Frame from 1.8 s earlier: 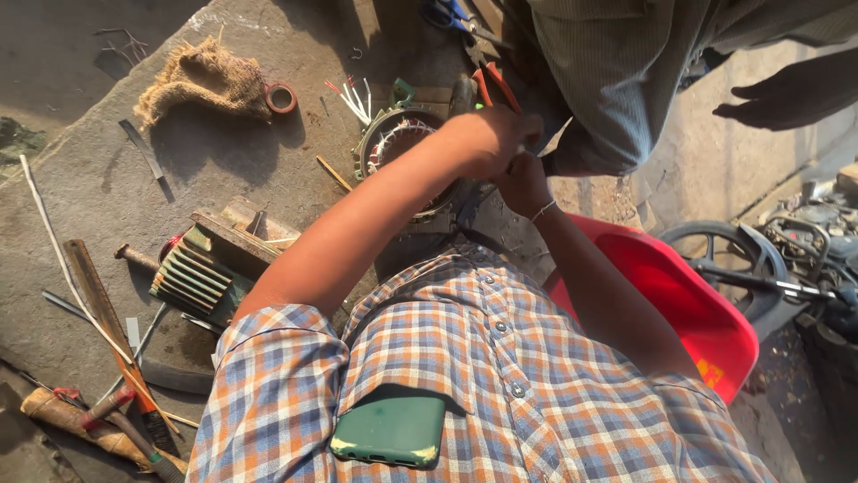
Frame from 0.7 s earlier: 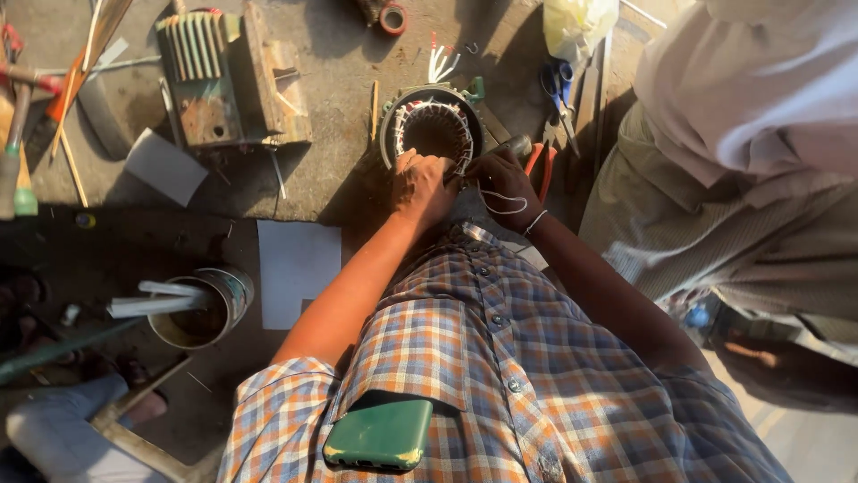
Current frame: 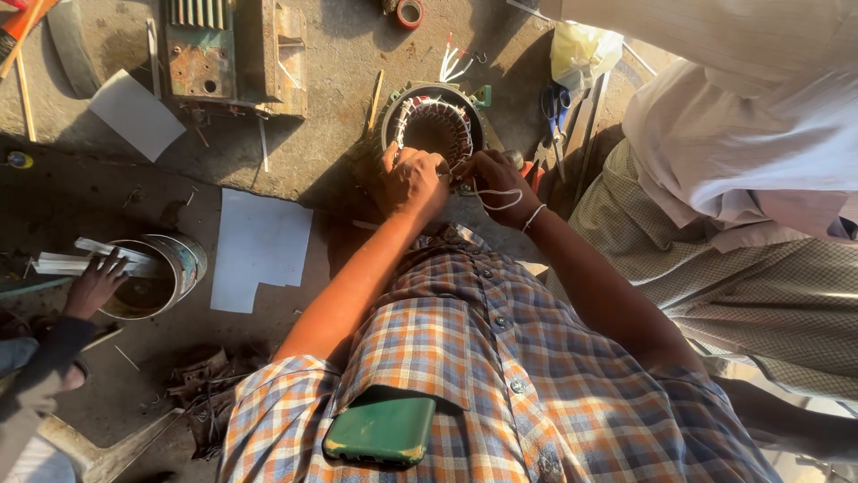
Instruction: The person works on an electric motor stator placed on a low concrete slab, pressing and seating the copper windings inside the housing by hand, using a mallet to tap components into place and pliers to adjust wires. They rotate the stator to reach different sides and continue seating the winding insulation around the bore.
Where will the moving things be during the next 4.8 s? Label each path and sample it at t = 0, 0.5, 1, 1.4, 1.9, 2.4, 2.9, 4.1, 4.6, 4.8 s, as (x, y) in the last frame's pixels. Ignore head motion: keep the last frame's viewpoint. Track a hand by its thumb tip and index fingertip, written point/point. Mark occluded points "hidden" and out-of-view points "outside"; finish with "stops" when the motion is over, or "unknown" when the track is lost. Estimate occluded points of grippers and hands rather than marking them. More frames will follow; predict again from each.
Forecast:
white lacing thread: (497, 197) (447, 179) (449, 182) (449, 180) (458, 208) (460, 180) (449, 115) (462, 111) (466, 113) hidden
left hand: (432, 159)/(443, 164) (438, 174)/(439, 171) (436, 170)/(438, 168) (435, 161)/(437, 170) (449, 168)/(427, 169) (443, 170)/(422, 161) (441, 174)/(422, 169) (441, 170)/(438, 163) (433, 167)/(436, 169) (429, 162)/(433, 178)
right hand: (469, 178)/(464, 175) (467, 194)/(451, 180) (470, 198)/(460, 195) (468, 196)/(456, 193) (466, 200)/(458, 193) (431, 156)/(434, 154) (470, 40)/(468, 37) (424, 146)/(443, 146) (434, 149)/(453, 147) (438, 147)/(454, 145)

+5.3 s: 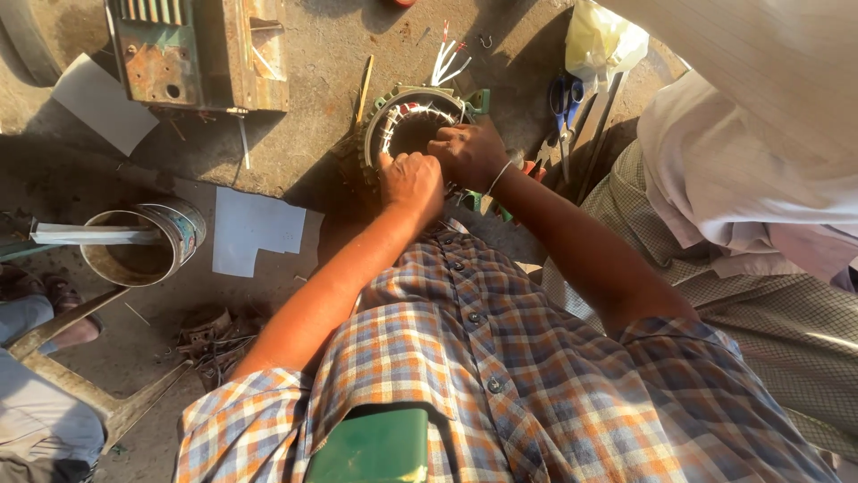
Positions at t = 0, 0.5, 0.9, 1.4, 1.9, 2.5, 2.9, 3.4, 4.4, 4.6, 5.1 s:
white lacing thread: hidden hidden (445, 190) (465, 222) (405, 251) (405, 232) (402, 222) (403, 221) (431, 205) stops
left hand: (421, 166)/(425, 178) (422, 165)/(425, 174) (428, 171)/(444, 163) (423, 195)/(423, 193) (405, 227)/(414, 209) (405, 201)/(412, 199) (409, 206)/(407, 196) (412, 210)/(410, 201) (420, 191)/(419, 185) (437, 171)/(453, 165) (472, 237)/(496, 258)
right hand: (437, 157)/(439, 154) (437, 156)/(439, 151) (448, 170)/(456, 163) (529, 275)/(533, 263) (434, 249)/(440, 252) (419, 246)/(425, 249) (417, 238)/(425, 231) (414, 235)/(423, 231) (435, 212)/(444, 213) (437, 211)/(442, 208) (440, 208)/(458, 197)

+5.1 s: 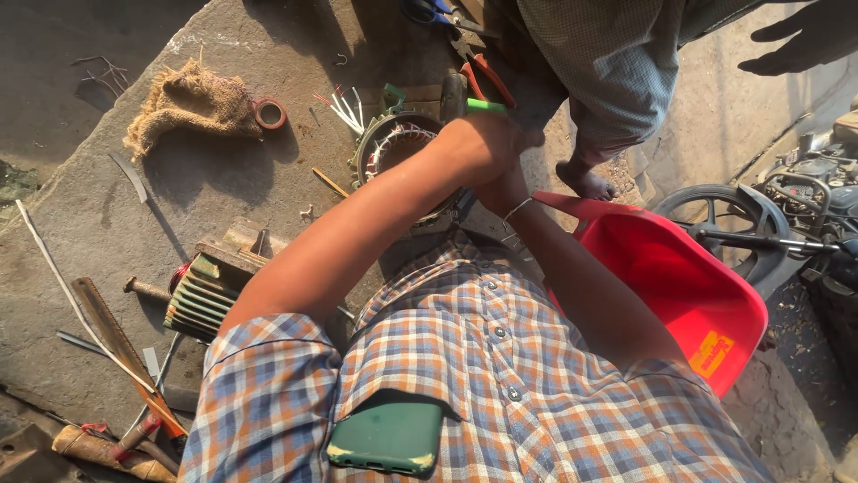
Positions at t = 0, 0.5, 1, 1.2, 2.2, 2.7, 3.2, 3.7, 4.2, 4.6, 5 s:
white lacing thread: (456, 167) (452, 165) (412, 157) (398, 167) (448, 166) (433, 168) (430, 159) (425, 160) (401, 173) (402, 177) (453, 148)
left hand: (512, 149)/(543, 135) (426, 171)/(424, 167) (325, 161)/(330, 159) (270, 186)/(270, 184) (428, 172)/(425, 182) (415, 160)/(418, 167) (400, 145)/(416, 150) (382, 164)/(402, 165) (358, 196)/(354, 197) (347, 182)/(343, 175) (419, 151)/(422, 151)
right hand: (468, 163)/(466, 141) (462, 165)/(473, 162) (464, 164)/(475, 164) (463, 162)/(475, 163) (457, 165)/(471, 148) (457, 164)/(458, 146) (474, 84)/(479, 76) (455, 142)/(462, 152) (461, 142)/(467, 142) (463, 145)/(473, 148) (461, 146)/(471, 149)

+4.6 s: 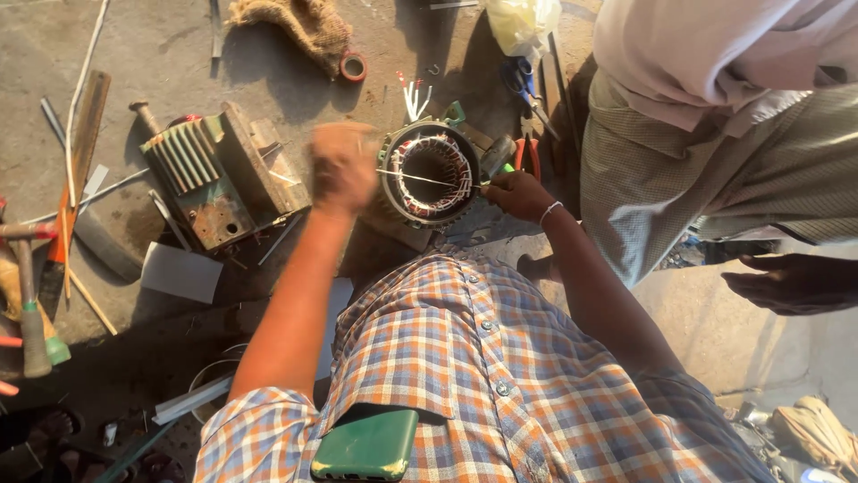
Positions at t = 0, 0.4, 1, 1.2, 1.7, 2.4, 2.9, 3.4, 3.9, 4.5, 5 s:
mallet with green handle: (499, 157) (499, 157) (499, 157) (499, 157) (499, 157) (516, 167) (545, 197) (526, 218) (507, 207) (485, 210) (476, 203)
white lacing thread: (421, 178) (475, 187) (405, 174) (387, 172) (390, 172) (404, 174) (385, 175) (432, 224) (436, 229) (445, 182) (442, 181)
left hand: (377, 147)/(378, 140) (449, 170)/(451, 172) (477, 175)/(480, 160) (452, 164)/(449, 164) (467, 115)/(465, 119) (530, 136)/(515, 133) (438, 176)/(437, 176) (445, 214)/(424, 194) (452, 189)/(438, 195) (441, 201)/(426, 199) (440, 196)/(423, 198)
right hand: (484, 190)/(490, 200) (482, 190)/(488, 200) (502, 171)/(501, 161) (536, 167)/(536, 163) (545, 143)/(547, 141) (503, 168)/(513, 151) (536, 206)/(529, 207) (517, 230)/(508, 232) (502, 218)/(489, 222) (479, 226)/(484, 222) (479, 214)/(487, 208)

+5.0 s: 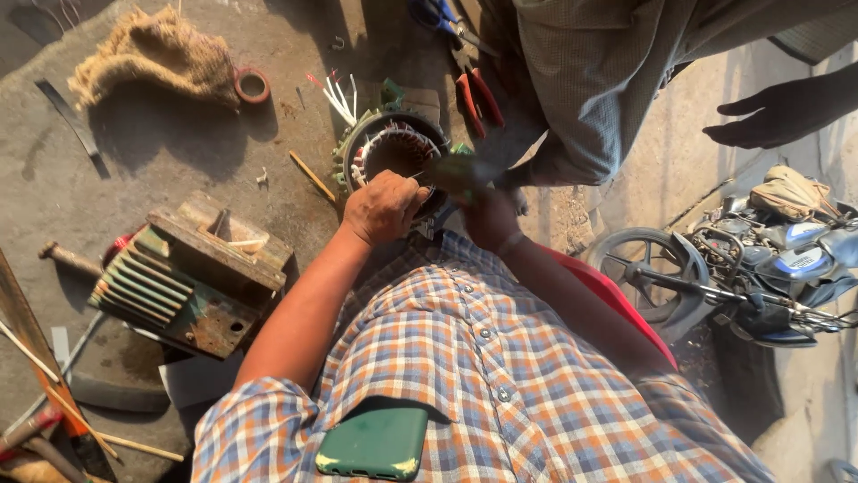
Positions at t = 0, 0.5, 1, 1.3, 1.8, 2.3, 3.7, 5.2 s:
mallet with green handle: (459, 177) (465, 175) (487, 78) (401, 141) (397, 146) (432, 151) (465, 121) (465, 121)
white lacing thread: (418, 174) (421, 174) hidden hidden hidden hidden (427, 167) (430, 159)
left hand: (424, 191)/(407, 200) (420, 186)/(406, 195) (494, 167)/(499, 162) (508, 164)/(512, 148) (511, 165)/(504, 168) (505, 180)/(511, 167) (407, 180)/(403, 185) (382, 122)/(401, 138)
right hand: (467, 186)/(470, 174) (465, 183)/(467, 175) (499, 126)/(500, 110) (426, 165)/(409, 142) (432, 158)/(410, 135) (465, 154)/(454, 133) (457, 152)/(461, 141) (465, 159)/(468, 155)

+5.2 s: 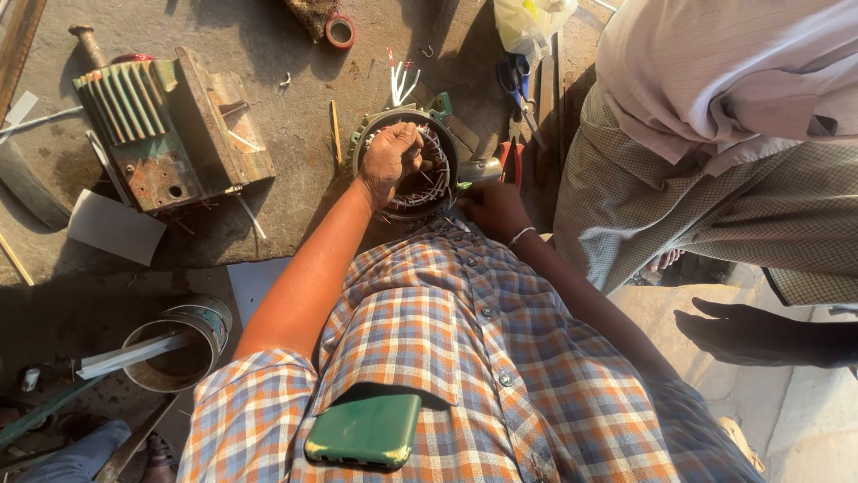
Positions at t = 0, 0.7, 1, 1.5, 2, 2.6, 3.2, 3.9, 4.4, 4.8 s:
white lacing thread: (432, 181) (453, 191) (423, 179) (441, 181) (466, 187) (486, 187) (444, 211) (447, 211) (484, 209) (481, 207)
left hand: (412, 124)/(419, 146) (404, 114)/(416, 133) (423, 123)/(421, 145) (403, 111)/(408, 128) (484, 118)/(501, 104) (456, 158)/(465, 156) (450, 189)/(472, 175) (455, 158)/(465, 154) (450, 169)/(471, 159) (446, 173)/(451, 173)
right hand: (460, 202)/(466, 202) (468, 209)/(460, 203) (465, 167)/(456, 177) (483, 157)/(484, 172) (487, 175)/(477, 181) (537, 186)/(532, 188) (476, 209)/(474, 200) (484, 211)/(488, 216) (469, 195)/(475, 194) (466, 202)/(473, 202)

